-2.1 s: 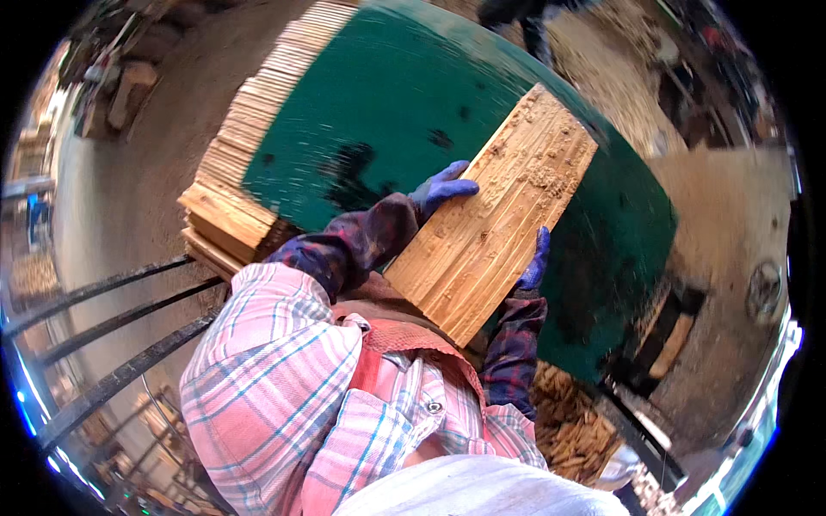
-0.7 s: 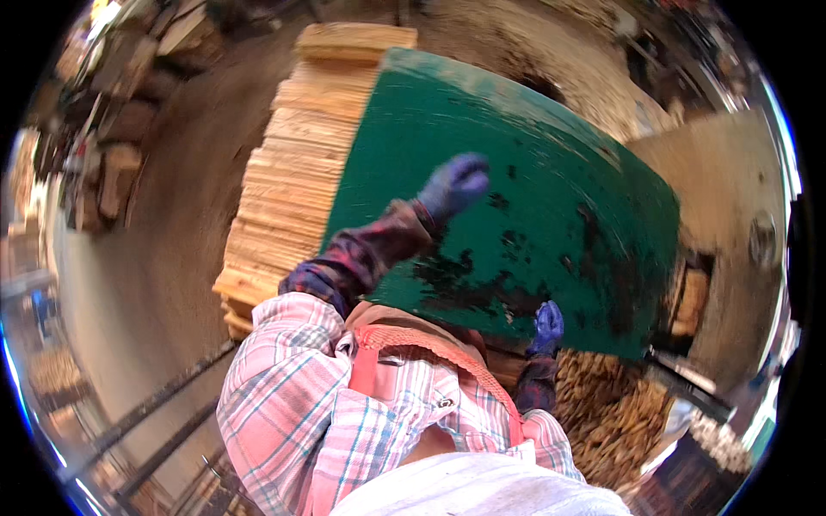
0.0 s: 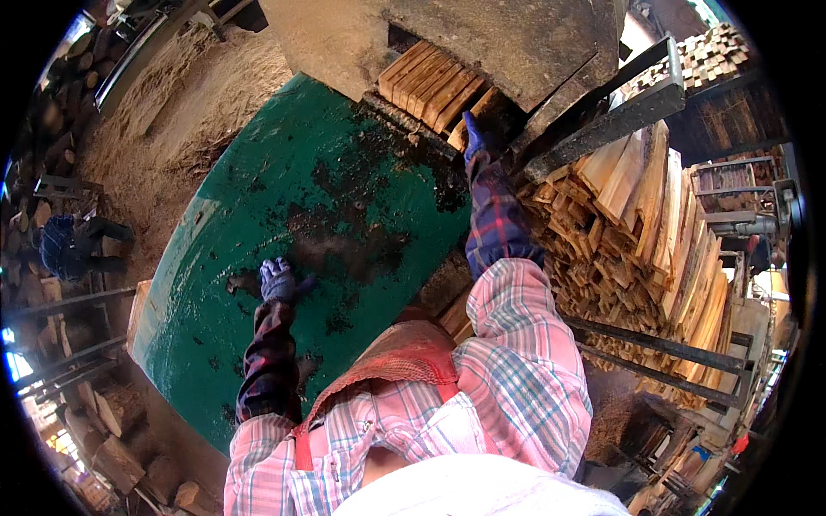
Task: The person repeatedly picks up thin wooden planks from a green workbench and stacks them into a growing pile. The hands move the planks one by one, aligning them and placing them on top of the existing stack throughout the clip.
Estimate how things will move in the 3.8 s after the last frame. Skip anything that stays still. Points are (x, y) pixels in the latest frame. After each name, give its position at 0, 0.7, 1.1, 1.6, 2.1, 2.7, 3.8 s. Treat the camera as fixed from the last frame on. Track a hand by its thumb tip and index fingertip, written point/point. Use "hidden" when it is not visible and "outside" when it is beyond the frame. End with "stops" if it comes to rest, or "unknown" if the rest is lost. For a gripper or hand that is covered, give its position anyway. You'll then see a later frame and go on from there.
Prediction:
pale offcut plank: (474, 117) (421, 231) (664, 220) (678, 170) hidden hidden hidden
uneven bundle of wooden planks: (429, 84) (429, 84) (429, 84) (429, 84) (418, 94) (410, 100) (409, 108)
left hand: (314, 280)/(279, 257) (417, 245)/(423, 262) (567, 302)/(579, 244) (419, 213)/(414, 199) (360, 115)/(321, 118) (342, 126)/(346, 132) (324, 166)/(305, 172)
right hand: (465, 124)/(486, 134) (386, 333)/(407, 305) (566, 313)/(568, 275) (628, 140)/(617, 126) (485, 87)/(492, 97) (478, 83)/(484, 89) (460, 105)/(456, 113)

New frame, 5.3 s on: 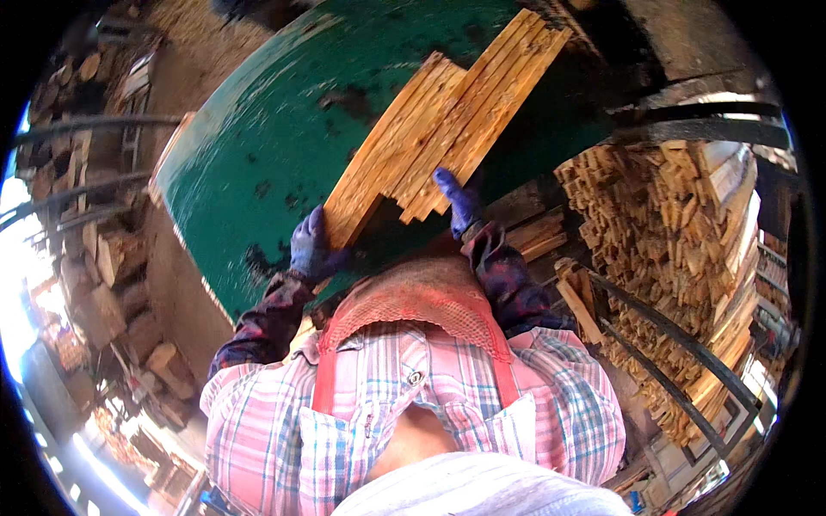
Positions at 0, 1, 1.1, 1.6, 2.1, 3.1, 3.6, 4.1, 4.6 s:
uneven bundle of wooden planks: (445, 126) (304, 177) (298, 176) (196, 305) (100, 269) hidden hidden hidden hidden
narrow bundle of wooden planks: hidden hidden hidden hidden hidden (736, 266) (734, 244) (666, 289) (489, 382)
thin wooden plank: hidden hidden hidden hidden hidden hidden hidden (656, 275) (506, 329)
left hand: (342, 248)/(320, 209) (311, 235)/(305, 217) (264, 241)/(260, 229) (200, 292)/(207, 263) (93, 264)/(94, 229) (658, 248)/(649, 225) (694, 225)/(699, 199) (609, 330)/(605, 297) (494, 409)/(488, 376)
right hand: (436, 177)/(452, 159) (343, 129)/(355, 109) (311, 144)/(319, 124) (191, 264)/(190, 231) (65, 247)/(37, 237) (607, 284)/(622, 267) (654, 297)/(660, 291) (638, 292)/(629, 275) (506, 350)/(496, 340)

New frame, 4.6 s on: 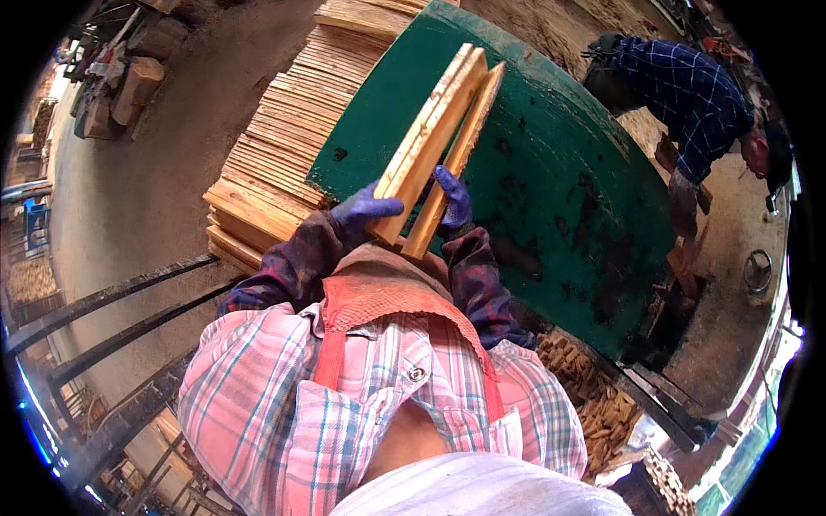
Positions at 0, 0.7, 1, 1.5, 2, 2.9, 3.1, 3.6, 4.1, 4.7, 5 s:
narrow bundle of wooden planks: (427, 142) (423, 103) (447, 111) stops
thin wooden plank: (457, 155) (503, 371) (441, 362) (430, 448) hidden hidden hidden hidden hidden hidden hidden
brown wooden plank: hidden hidden hidden hidden hidden hidden hidden (651, 274) (640, 250) (551, 243) (556, 233)
bark-edged offcut planks: hidden hidden hidden hidden hidden hidden hidden (650, 285) (641, 265) (569, 273) (602, 361)
left hand: (405, 210)/(415, 183) (444, 180)/(441, 141) (513, 281)/(539, 262) (505, 255)/(536, 232) (504, 254)/(522, 224) (523, 297)/(534, 278) (554, 281)/(550, 274) (628, 260)/(632, 251) (615, 237)/(611, 231) (513, 253)/(510, 262) (499, 241)/(496, 257)
right hand: (446, 178)/(438, 173) (516, 371)/(510, 360) (453, 381)/(458, 368) (444, 445)/(443, 435) (474, 362)/(470, 356) (523, 367)/(521, 365) (563, 350)/(565, 346) (578, 340)/(576, 336) (582, 335)/(583, 331) (538, 286)/(538, 283) (568, 368)/(575, 370)

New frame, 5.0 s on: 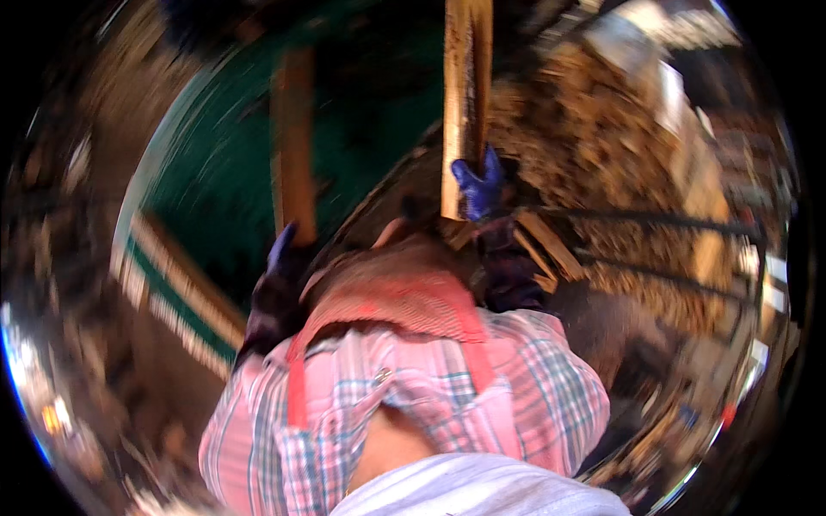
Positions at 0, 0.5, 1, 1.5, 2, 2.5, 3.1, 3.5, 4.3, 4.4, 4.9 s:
narrow bundle of wooden planks: (187, 281) (187, 281) (187, 281) (174, 273) (160, 266) (160, 286) stops
brown wooden plank: (293, 148) (289, 143) (292, 155) (176, 253) (169, 259) hidden hidden hidden hidden hidden hidden
bark-edged offcut planks: (466, 103) (651, 59) hidden hidden hidden hidden hidden hidden hidden hidden hidden
wide offcut plank: hidden hidden hidden hidden hidden outside outside outside (336, 63) (340, 81) (598, 104)
pale knotted plank: hidden hidden hidden hidden hidden outside outside outside (316, 67) (318, 85) (305, 119)
left hand: (290, 225)/(311, 225) (298, 225)/(323, 230) (324, 231)/(317, 217) (204, 300)/(197, 310) (206, 285)/(181, 294) (359, 44)/(339, 40) outside outside (339, 157)/(337, 156) (343, 174)/(344, 172) (311, 207)/(313, 207)
right hand: (457, 161)/(472, 141) (628, 73)/(631, 71) (322, 146)/(323, 134) (215, 281)/(214, 279) (378, 97)/(373, 95) (448, 63)/(442, 67) (438, 62)/(433, 67) (437, 62)/(431, 68) (335, 120)/(340, 113) (350, 138)/(353, 132) (584, 129)/(596, 121)

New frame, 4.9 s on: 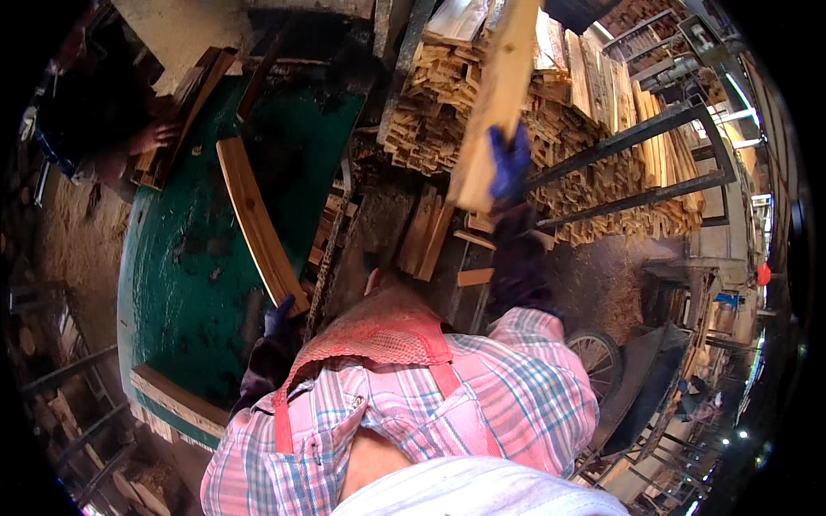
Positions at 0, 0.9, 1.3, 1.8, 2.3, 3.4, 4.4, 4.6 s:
pale knotted plank: (257, 226) (260, 254) (235, 307) (381, 187) (466, 307) hidden hidden hidden
left hand: (292, 298)/(296, 297) (326, 320)/(313, 313) (220, 405)/(207, 423) (219, 402)/(197, 415) (272, 306)/(256, 278) (291, 264)/(274, 258) (260, 74)/(241, 72) (266, 78)/(249, 79)
right hand: (493, 132)/(504, 117) (289, 267)/(289, 268) (265, 305)/(262, 305) (369, 242)/(384, 221) (444, 286)/(440, 287) (424, 199)/(421, 200) (266, 89)/(271, 95) (272, 92)/(273, 101)

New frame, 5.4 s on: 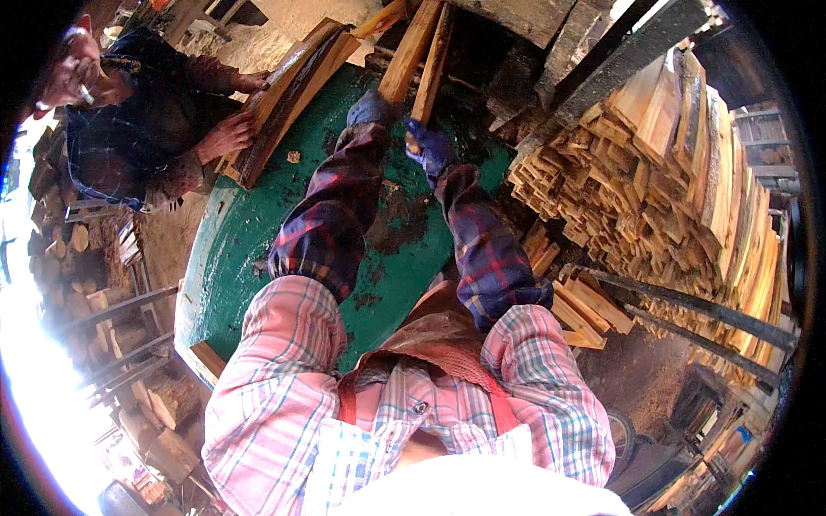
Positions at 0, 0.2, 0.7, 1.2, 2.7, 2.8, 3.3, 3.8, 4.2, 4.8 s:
narrow bundle of wooden planks: (208, 360) (208, 360) (208, 360) (208, 360) (227, 396) (231, 426) (209, 448) hidden hidden hidden
brown wooden plank: hidden hidden hidden hidden (227, 396) (231, 424) (207, 444) hidden hidden hidden
small bunch of wooden planks: (408, 54) (389, 94) (307, 256) (298, 232) (221, 424) (219, 445) (191, 457) hidden hidden hidden
reddish bark-edged plank: (432, 64) (401, 142) (498, 246) (741, 197) hidden hidden hidden hidden hidden hidden
left hand: (399, 111)/(381, 107) (379, 158)/(364, 148) (317, 318)/(302, 312) (299, 284)/(278, 273) (221, 407)/(226, 397) (226, 433)/(228, 420) (206, 451)/(202, 445) (229, 420)/(232, 410) (213, 374)/(206, 365) (312, 253)/(309, 240)
right hand: (399, 137)/(399, 138) (376, 235)/(374, 230) (476, 335)/(484, 322) (721, 245)/(728, 231) (231, 403)/(235, 395) (227, 425)/(228, 416) (192, 450)/(183, 442) (245, 378)/(223, 371) (270, 347)/(254, 329) (377, 57)/(389, 60)

